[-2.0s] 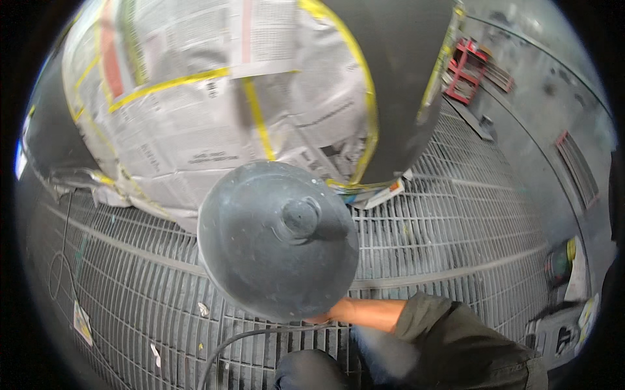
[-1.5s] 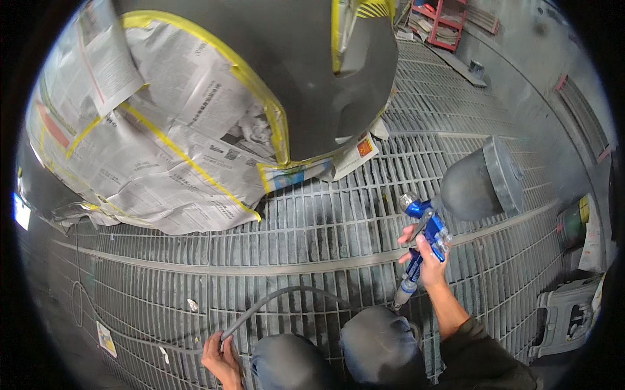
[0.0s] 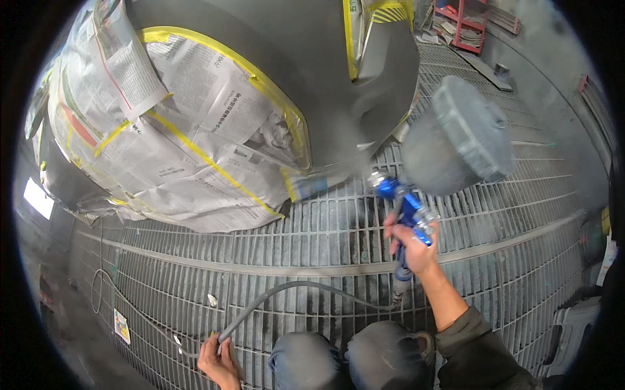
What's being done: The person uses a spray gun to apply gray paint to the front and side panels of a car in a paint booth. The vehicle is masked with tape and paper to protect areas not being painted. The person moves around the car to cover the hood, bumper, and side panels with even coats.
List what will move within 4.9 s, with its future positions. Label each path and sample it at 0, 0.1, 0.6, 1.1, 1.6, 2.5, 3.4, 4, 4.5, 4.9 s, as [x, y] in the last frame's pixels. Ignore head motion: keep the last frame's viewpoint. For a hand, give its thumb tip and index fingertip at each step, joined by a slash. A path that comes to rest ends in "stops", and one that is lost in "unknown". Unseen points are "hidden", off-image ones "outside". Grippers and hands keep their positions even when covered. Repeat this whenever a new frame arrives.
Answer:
blue spray gun with gray cup: [408, 193] [447, 174] [408, 148] [363, 134] [478, 140] [433, 207] [457, 142] [485, 107] [448, 96] [486, 102]
gray air hose: [283, 287] [293, 277] [284, 276] [272, 273] [285, 255] [343, 275] [386, 244] [396, 230] [384, 252] [411, 221]
left hand: [223, 339]/[216, 336] [227, 337]/[221, 333] [217, 330]/[210, 325] [209, 327]/[201, 323] [211, 308]/[204, 302] [276, 321]/[268, 317] [350, 313]/[339, 311] [349, 314]/[339, 312] [330, 324]/[321, 321] [376, 300]/[364, 298]
right hand: [397, 227]/[390, 219] [430, 205]/[424, 197] [399, 199]/[390, 190] [365, 195]/[345, 174] [457, 174]/[447, 155] [432, 224]/[422, 215] [458, 164]/[455, 165] [484, 131]/[480, 130] [468, 132]/[462, 129] [490, 121]/[480, 111]

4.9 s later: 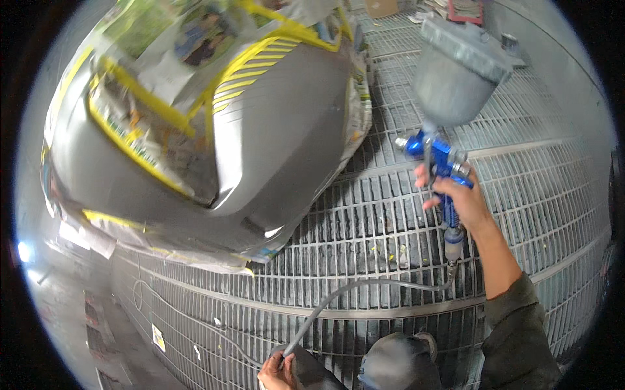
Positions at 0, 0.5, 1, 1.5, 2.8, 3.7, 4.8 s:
blue spray gun with gray cup: [436, 146] [408, 190] [416, 114] [404, 101] [395, 266] [239, 315] hidden
gray air hose: [347, 287] [373, 297] [374, 269] [364, 271] [273, 322] [227, 334] hidden
left hand: [283, 358]/[277, 354] [309, 355]/[302, 352] [314, 348]/[306, 347] [302, 353]/[294, 350] [251, 349]/[243, 346] [183, 379]/[178, 374] unknown
right hand: [438, 181]/[424, 164] [430, 215]/[411, 209] [428, 141]/[420, 139] [417, 134]/[408, 128] [377, 300]/[376, 281] [231, 336]/[240, 309] unknown

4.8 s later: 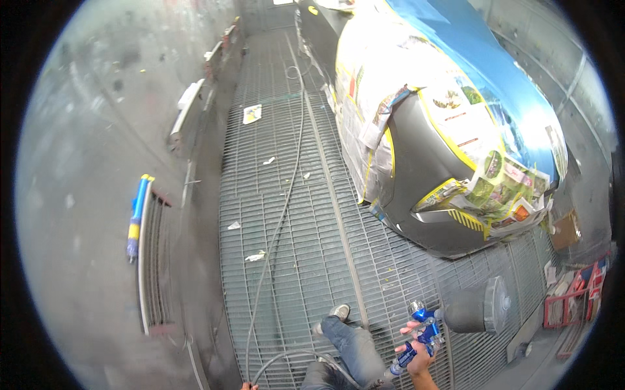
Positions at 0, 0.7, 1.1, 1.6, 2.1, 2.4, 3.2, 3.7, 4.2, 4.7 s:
blue spray gun with gray cup: [433, 320] outside outside [533, 377] hidden hidden hidden hidden hidden hidden
gray air hose: [285, 354] outside outside outside [469, 380] [524, 339] [588, 277] [592, 264] [588, 250] [566, 281]
small white cloth: hidden hidden hidden hidden outside outside hidden [601, 274] [594, 267] [552, 293]
left hand: [255, 389]/[250, 385] outside outside outside outside [497, 379]/[492, 378] unknown
right hand: [414, 343]/[417, 323] outside outside outside/[518, 386] unknown

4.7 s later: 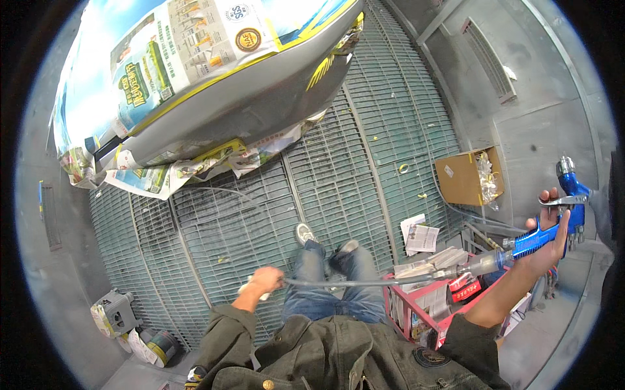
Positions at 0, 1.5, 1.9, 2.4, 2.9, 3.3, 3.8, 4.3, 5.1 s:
blue spray gun with gray cup: [571, 210] [313, 141] [322, 134] [324, 129] [328, 125] [328, 121] [338, 113] [340, 121] [354, 123]
gray air hose: [347, 283] [283, 201] [285, 197] [285, 193] [286, 190] [286, 190] [290, 187] [287, 185] [305, 174]
small white cloth: [246, 289] [265, 235] [265, 233] [264, 232] [264, 230] [263, 230] [267, 226] [267, 225] hidden
left hand: [284, 287]/[282, 280] [253, 226]/[251, 226] [253, 225]/[251, 223] [250, 223]/[249, 223] [250, 223]/[248, 222] [252, 222]/[248, 221] [256, 218]/[251, 217] [255, 217]/[253, 215] [271, 197]/[267, 194]
right hand: [566, 215]/[559, 192] [309, 156]/[306, 151] [318, 148]/[316, 145] [321, 143]/[318, 140] [324, 137]/[321, 134] [326, 133]/[323, 131] [338, 122]/[332, 122] [336, 134]/[333, 130] [351, 134]/[347, 129]

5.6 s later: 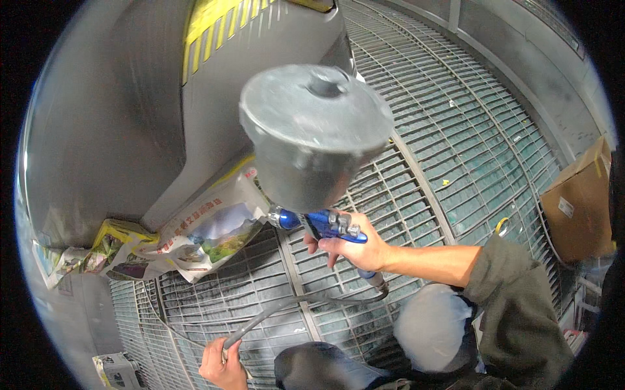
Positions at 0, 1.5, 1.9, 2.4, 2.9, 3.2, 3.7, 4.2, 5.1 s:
blue spray gun with gray cup: [314, 210] [426, 76] [417, 139] [423, 69] [422, 34] [429, 9] [453, 36] [428, 69] [398, 10]
gray air hose: [288, 301] [372, 203] [382, 235] [397, 192] [401, 177] [401, 144] [411, 182] [421, 150] [409, 111]
left hand: [234, 342]/[223, 342] [359, 288]/[345, 285] [355, 290]/[340, 285] [376, 262]/[362, 256] [371, 260]/[359, 254] [372, 238]/[357, 230] [372, 246]/[358, 240] [415, 184]/[405, 182] [434, 146]/[422, 150]
right hand: [321, 245]/[308, 232] [427, 100]/[419, 99] [433, 158]/[422, 158] [436, 94]/[430, 95] [436, 55]/[429, 59] [438, 28]/[427, 26] [467, 57]/[448, 52] [442, 79]/[427, 77] [409, 19]/[401, 22]

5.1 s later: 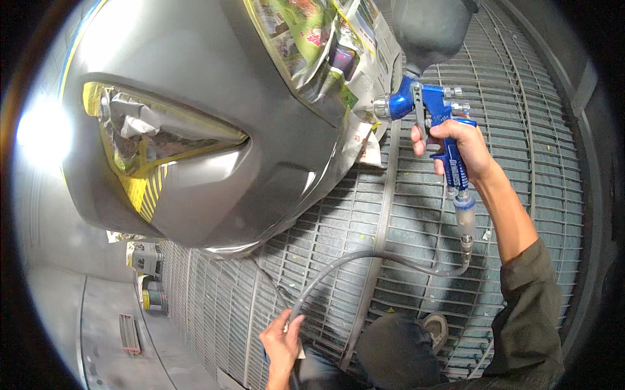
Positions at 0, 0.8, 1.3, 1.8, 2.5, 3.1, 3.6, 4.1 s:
blue spray gun with gray cup: [422, 97] [399, 111] [388, 56] [397, 127] [201, 182] [323, 157] [315, 39] outside
gray air hose: [356, 255] [357, 255] [357, 249] [290, 291] [204, 273] [243, 291] [318, 293] [319, 288]
small white cloth: [300, 352] [301, 353] [288, 351] [248, 363] [211, 371] [218, 379] [227, 387] [252, 388]
left hand: [301, 319]/[291, 313] [306, 319]/[297, 311] [293, 315]/[282, 307] [241, 343]/[232, 336] [190, 346]/[185, 342] [215, 349]/[205, 345] [256, 356]/[244, 350] [247, 354]/[234, 348]
right hand: [433, 128]/[415, 130] [414, 159]/[405, 155] [409, 112]/[400, 110] [381, 236]/[366, 195] [199, 241]/[199, 207] [307, 228]/[303, 199] [335, 108]/[326, 109] [256, 39]/[247, 51]

